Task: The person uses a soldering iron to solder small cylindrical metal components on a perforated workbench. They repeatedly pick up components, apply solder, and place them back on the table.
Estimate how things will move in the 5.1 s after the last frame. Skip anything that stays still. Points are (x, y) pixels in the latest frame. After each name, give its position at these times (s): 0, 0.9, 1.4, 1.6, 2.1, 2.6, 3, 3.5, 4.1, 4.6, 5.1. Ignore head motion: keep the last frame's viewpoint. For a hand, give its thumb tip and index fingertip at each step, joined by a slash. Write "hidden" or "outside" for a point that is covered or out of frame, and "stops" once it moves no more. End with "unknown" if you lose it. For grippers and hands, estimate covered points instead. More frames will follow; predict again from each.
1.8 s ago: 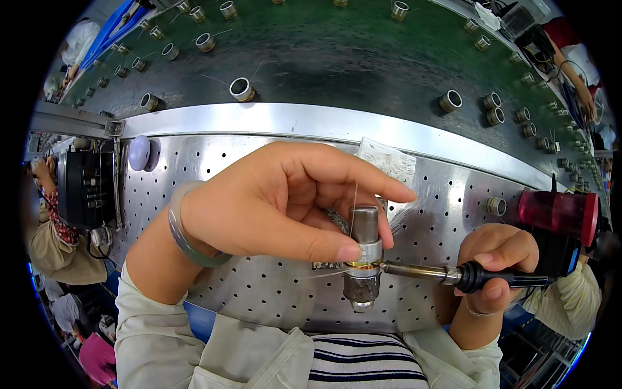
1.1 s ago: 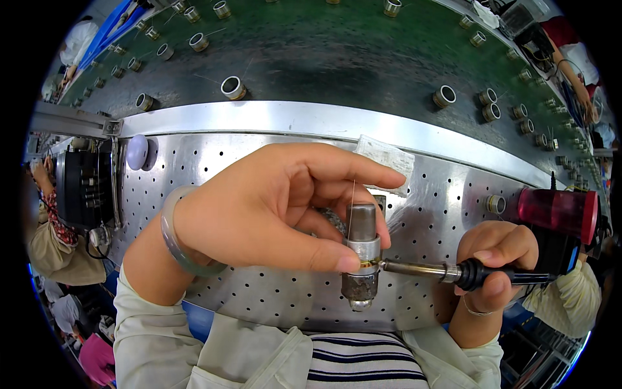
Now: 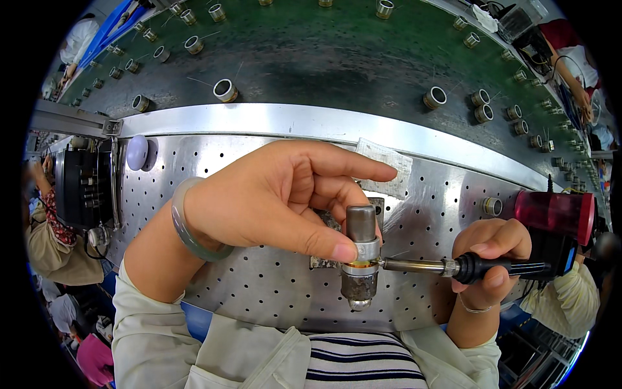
black-handled soldering iron: (466, 268) (461, 271) (456, 273) (454, 275) (483, 256) (497, 250) (506, 256) (506, 252) (482, 252) (454, 264) (446, 270)
small metal cylinder with wire leads: (362, 255) (356, 253) (351, 254) (348, 253) (340, 216) (230, 81) (198, 42) stops
small metal cylinder with wire leads: (434, 97) (434, 97) (434, 97) (434, 97) (434, 97) (434, 97) (390, 91) (351, 97) stops
small metal cylinder with wire leads: (480, 98) (480, 98) (480, 98) (480, 98) (480, 98) (480, 98) (480, 98) (470, 80) (341, 209) (339, 253) (339, 248)
left hand: (344, 260)/(386, 174) (348, 262)/(383, 176) (349, 262)/(379, 178) (352, 265)/(379, 178) (333, 210)/(369, 138) (255, 42)/(251, 9) (373, 109)/(388, 76) (440, 88)/(450, 75) (312, 190)/(341, 165) (330, 254)/(364, 202) (328, 267)/(334, 245)
right hand: (489, 278)/(486, 244) (482, 289)/(483, 250) (471, 289)/(477, 252) (469, 290)/(475, 255) (514, 253)/(501, 237) (524, 249)/(510, 234) (532, 256)/(519, 244) (522, 249)/(519, 241) (514, 251)/(498, 239) (482, 264)/(472, 247) (465, 282)/(467, 246)

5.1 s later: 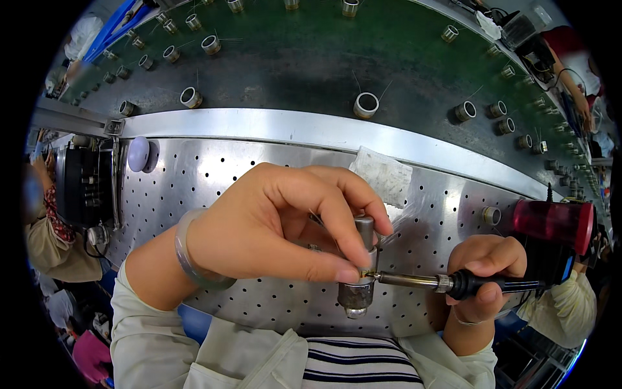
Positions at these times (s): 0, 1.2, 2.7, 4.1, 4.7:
black-handled soldering iron: (460, 284) (460, 289) (465, 281) (468, 289) (475, 275)
small metal cylinder with wire leads: (360, 265) (361, 265) (364, 267) (370, 269) (357, 205)
left hand: (347, 283)/(355, 262) (356, 275)/(389, 180) (348, 270)/(385, 179) (368, 277)/(391, 180) (344, 202)/(369, 130)
right hand: (478, 295)/(480, 260) (466, 306)/(478, 271) (491, 291)/(485, 259) (484, 300)/(490, 269) (509, 283)/(494, 259)

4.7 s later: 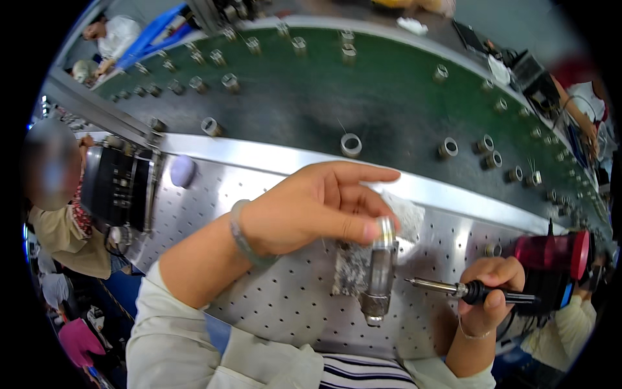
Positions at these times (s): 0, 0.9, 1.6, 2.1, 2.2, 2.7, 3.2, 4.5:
black-handled soldering iron: (472, 292) (502, 299) (484, 295) (464, 294) (462, 298) (461, 300) (461, 300) (477, 295)
small metal cylinder with wire leads: (383, 232) (276, 83) stops
small metal cylinder with wire leads: (448, 148) (436, 145) (381, 237) (383, 278) (384, 279) (389, 276) (391, 274) (395, 281)
left hand: (373, 230)/(393, 175) (433, 153)/(443, 139) (367, 237)/(378, 221) (374, 280)/(395, 235) (375, 285)/(396, 240) (373, 293)/(377, 277) (373, 293)/(380, 278) (383, 293)/(414, 223)
right hand: (500, 295)/(489, 280) (516, 300)/(516, 288) (510, 295)/(498, 282) (484, 294)/(478, 281) (483, 297)/(478, 283) (478, 308)/(479, 285) (473, 312)/(478, 286) (499, 302)/(493, 281)

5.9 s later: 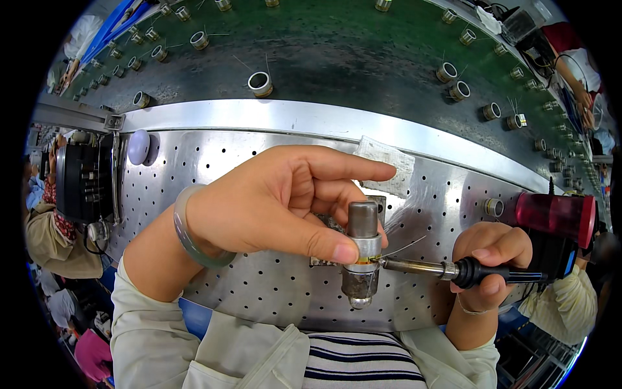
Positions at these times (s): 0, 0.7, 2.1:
black-handled soldering iron: (465, 272) (468, 275) (483, 276)
small metal cylinder with wire leads: (364, 250) (369, 252) (381, 253)
left hand: (349, 257)/(384, 171) (357, 263)/(388, 175) (379, 264)/(398, 177)
right hand: (479, 293)/(485, 253) (480, 292)/(489, 257) (496, 289)/(502, 256)

